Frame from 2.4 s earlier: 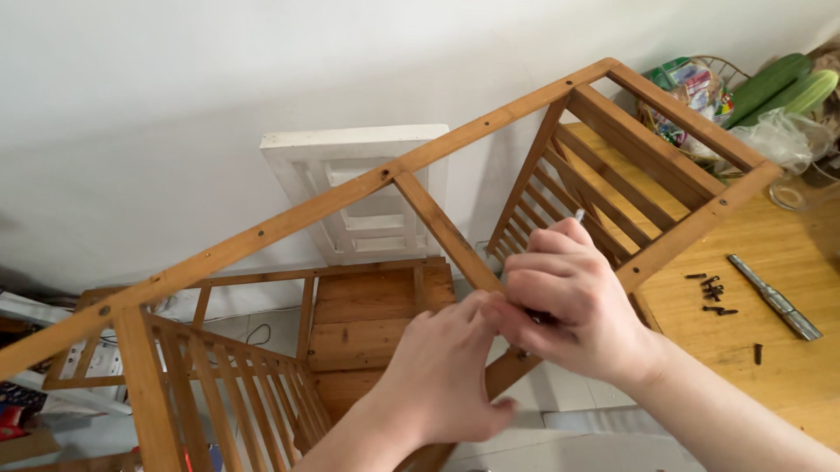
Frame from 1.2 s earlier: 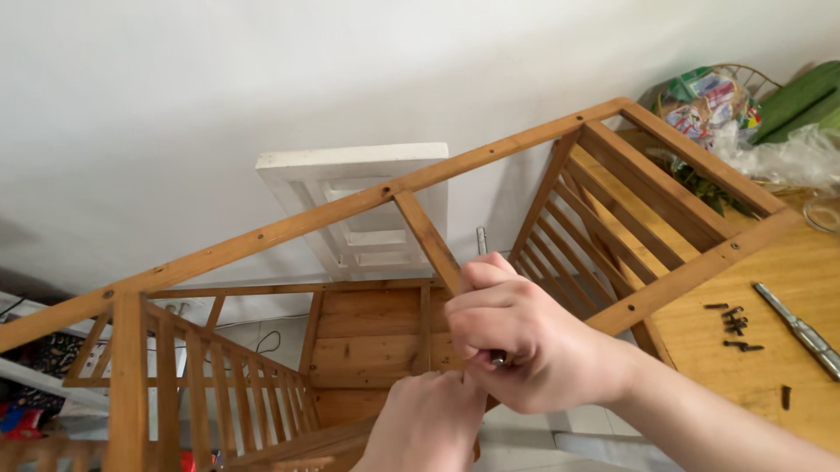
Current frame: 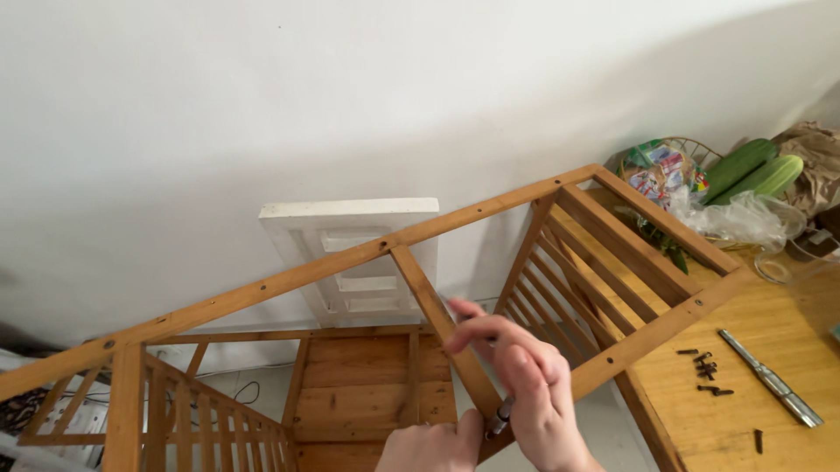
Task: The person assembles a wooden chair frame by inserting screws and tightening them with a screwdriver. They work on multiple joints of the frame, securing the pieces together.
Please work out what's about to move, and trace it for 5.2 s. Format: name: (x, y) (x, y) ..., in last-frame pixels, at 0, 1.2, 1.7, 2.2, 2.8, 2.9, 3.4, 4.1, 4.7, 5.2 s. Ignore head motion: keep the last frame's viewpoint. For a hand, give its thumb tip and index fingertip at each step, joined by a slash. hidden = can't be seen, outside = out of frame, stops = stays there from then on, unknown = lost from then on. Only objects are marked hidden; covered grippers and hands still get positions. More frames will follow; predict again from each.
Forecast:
metal sliding T-handle screwdriver: (492, 380) (436, 399) (425, 448) (450, 455) (524, 441) (556, 431) (558, 416) (530, 419) (514, 402) (507, 420)
left hand: (469, 447)/(456, 435) outside/(471, 436) (454, 451)/(459, 448) (461, 454)/(464, 438) outside outside/(466, 462) outside/(466, 445) (465, 465)/(468, 444) outside/(468, 440) outside/(465, 423)
right hand: (514, 338)/(505, 382) (467, 417)/(454, 403) (445, 421)/(465, 441) (466, 421)/(467, 424) (499, 436)/(522, 433) (510, 398)/(522, 413) (523, 448)/(456, 409) (469, 435)/(484, 415) (496, 440)/(497, 426) outside/(489, 407)

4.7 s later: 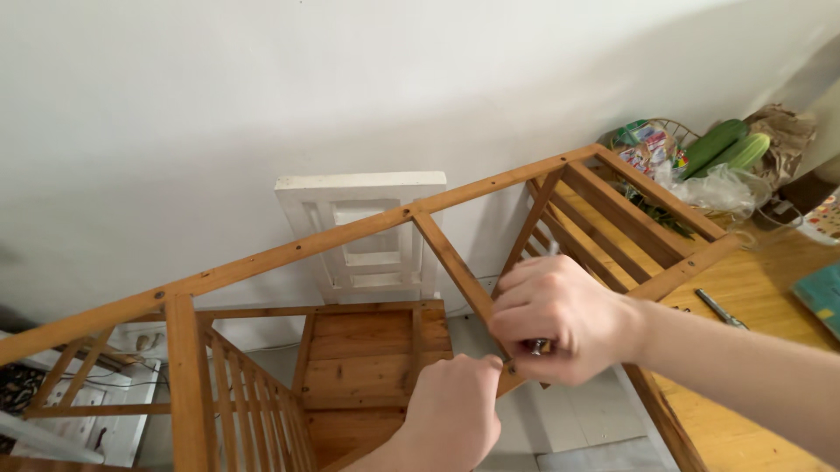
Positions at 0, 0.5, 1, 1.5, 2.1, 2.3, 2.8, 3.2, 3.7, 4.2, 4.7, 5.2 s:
metal sliding T-handle screwdriver: (542, 321) (539, 332) (580, 310) (620, 288) (601, 323) (591, 332) (527, 340) (575, 302) (529, 352) (524, 360) (523, 373) (521, 350)
left hand: (479, 402)/(489, 376) (506, 405)/(486, 362) (504, 394)/(486, 372) (516, 366)/(514, 358) (507, 350)/(516, 342) (524, 375)/(512, 348) (484, 329)/(491, 326) (508, 340)/(506, 340) (496, 356)/(506, 356) (492, 353)/(503, 357) (489, 354)/(501, 358) (508, 369)/(514, 358)
right hand: (526, 354)/(528, 340) (539, 381)/(522, 324) (513, 309)/(512, 309) (564, 296)/(552, 277) (527, 345)/(524, 325) (509, 348)/(498, 318) (519, 375)/(505, 316) (570, 292)/(574, 293) (520, 348)/(544, 330) (514, 348)/(532, 333) (504, 368)/(516, 357) (512, 342)/(537, 325)

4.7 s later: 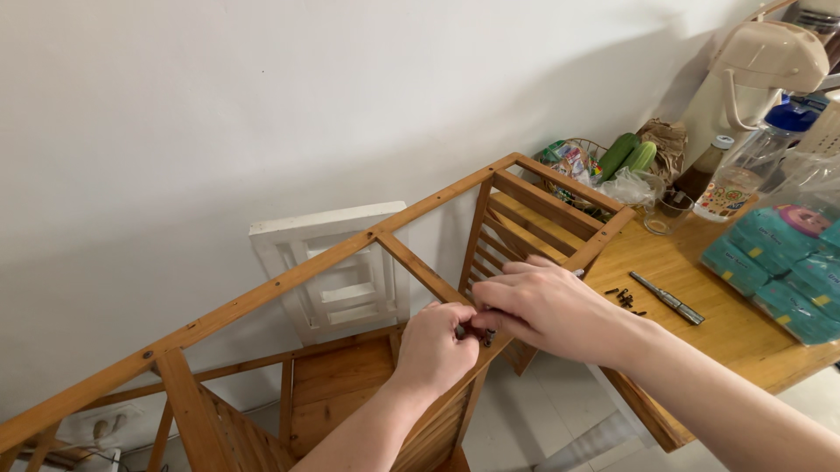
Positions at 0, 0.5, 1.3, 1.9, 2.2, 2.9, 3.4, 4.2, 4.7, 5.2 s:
wooden frame with slatted panels: (420, 271) (420, 270) (420, 264) (423, 267) (415, 279) (395, 269) (401, 271) (404, 262) (408, 262) (402, 260)
metal sliding T-handle screwdriver: (496, 325) (493, 315) (491, 293) (647, 208) (653, 203) (633, 194) (627, 197) (630, 216) (629, 221) (644, 208)
left hand: (470, 332)/(479, 334) (486, 337)/(489, 328) (494, 314)/(490, 321) (519, 350)/(502, 310) (524, 351)/(534, 274) (598, 278)/(569, 251) (595, 270)/(577, 256) (601, 278)/(589, 264) (604, 278)/(591, 264) (605, 279)/(593, 259)
right hand: (481, 324)/(489, 315) (485, 309)/(502, 294) (503, 312)/(478, 270) (665, 216)/(646, 193) (667, 211)/(653, 189) (649, 198)/(621, 179) (637, 202)/(623, 184) (624, 210)/(628, 199) (618, 209)/(628, 202) (617, 211)/(626, 201)

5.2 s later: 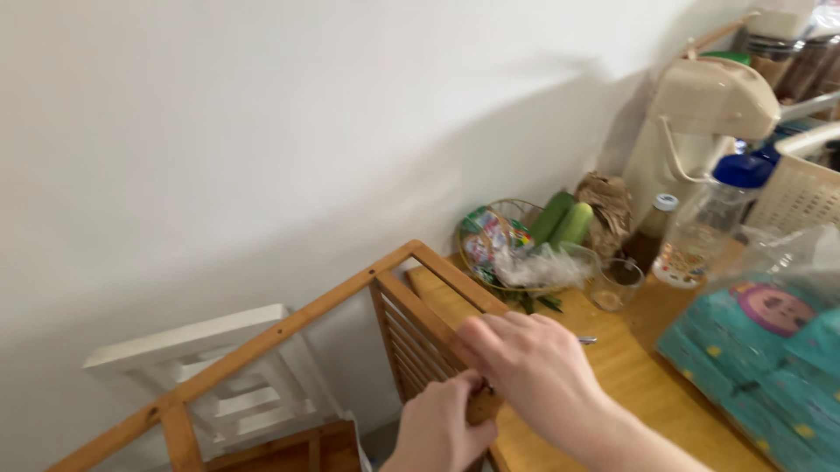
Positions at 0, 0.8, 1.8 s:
wooden frame with slatted panels: (185, 448) hidden (264, 404)
metal sliding T-handle screwdriver: (505, 354) (501, 299) (76, 427)
right hand: (472, 358)/(480, 346) (511, 276)/(508, 267) (84, 398)/(91, 406)

